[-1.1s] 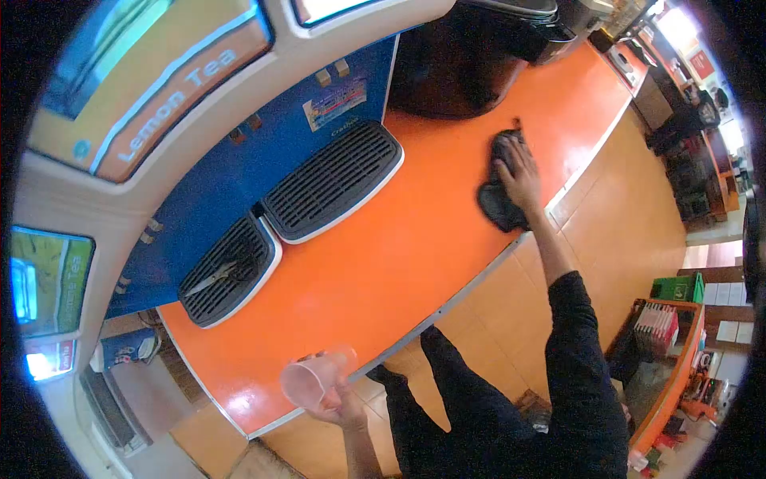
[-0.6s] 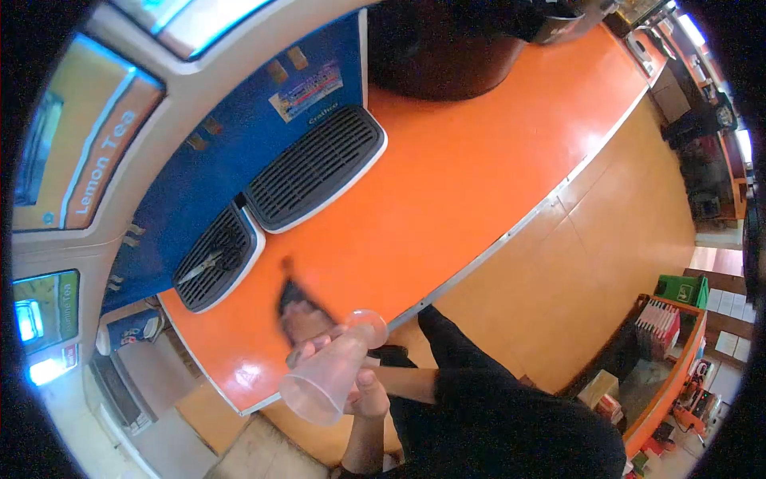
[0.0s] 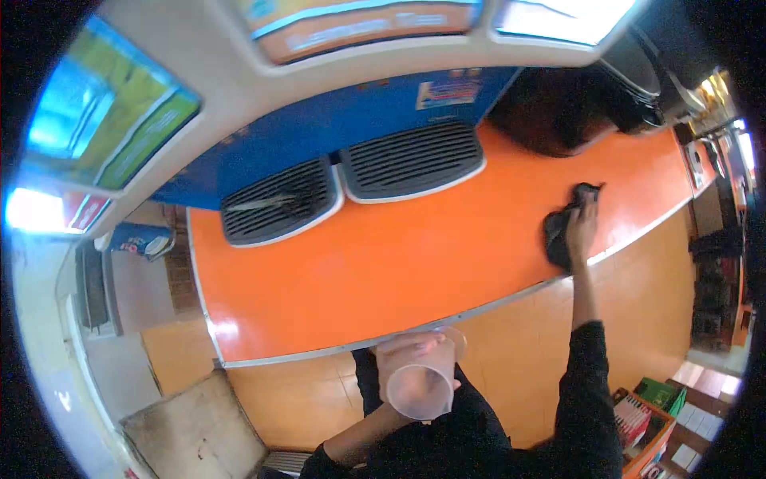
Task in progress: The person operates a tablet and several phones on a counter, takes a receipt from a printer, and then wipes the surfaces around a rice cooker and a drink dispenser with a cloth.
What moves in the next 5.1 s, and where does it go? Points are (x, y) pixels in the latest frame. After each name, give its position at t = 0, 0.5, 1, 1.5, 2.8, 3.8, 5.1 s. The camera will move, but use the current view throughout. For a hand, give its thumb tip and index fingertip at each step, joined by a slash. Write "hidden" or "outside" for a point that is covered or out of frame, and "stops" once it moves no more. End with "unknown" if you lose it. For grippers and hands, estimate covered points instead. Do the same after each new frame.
black cloth: (567, 228) (324, 271) (314, 290) (224, 336) (323, 286) (501, 238) (437, 298)
clear plastic cup: (424, 377) (295, 402) (238, 408) (253, 413) (309, 396) (506, 313) (410, 406)
left hand: (446, 378)/(414, 341) (326, 402)/(287, 379) (261, 414)/(234, 384) (275, 418)/(250, 392) (338, 413)/(298, 360) (512, 331)/(513, 291) (435, 426)/(427, 378)
right hand: (576, 208)/(587, 192) (308, 251)/(309, 228) (320, 269)/(316, 242) (251, 313)/(245, 291) (315, 280)/(308, 250) (496, 247)/(485, 217) (418, 310)/(441, 288)

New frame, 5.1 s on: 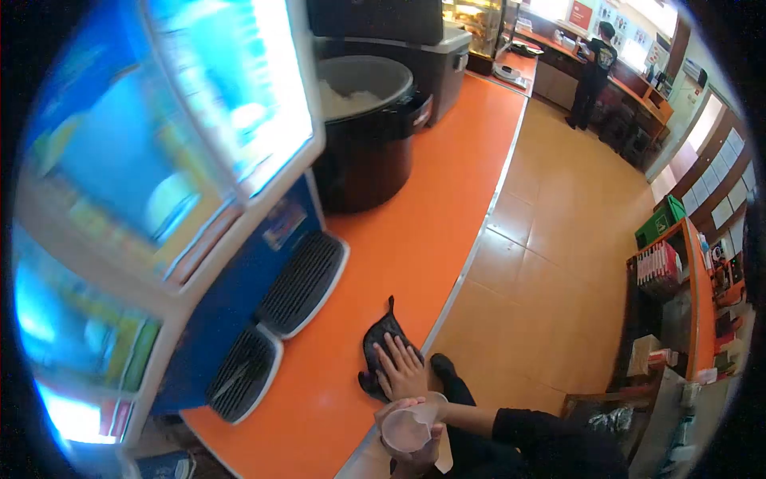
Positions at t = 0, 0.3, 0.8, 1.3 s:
black cloth: (385, 353) (305, 461) (301, 419) (254, 437)
clear plastic cup: (410, 426) outside outside outside
left hand: (439, 425)/(406, 401) outside outside outside
right hand: (382, 371)/(380, 345) outside/(299, 461) (314, 419)/(301, 400) (244, 430)/(235, 412)

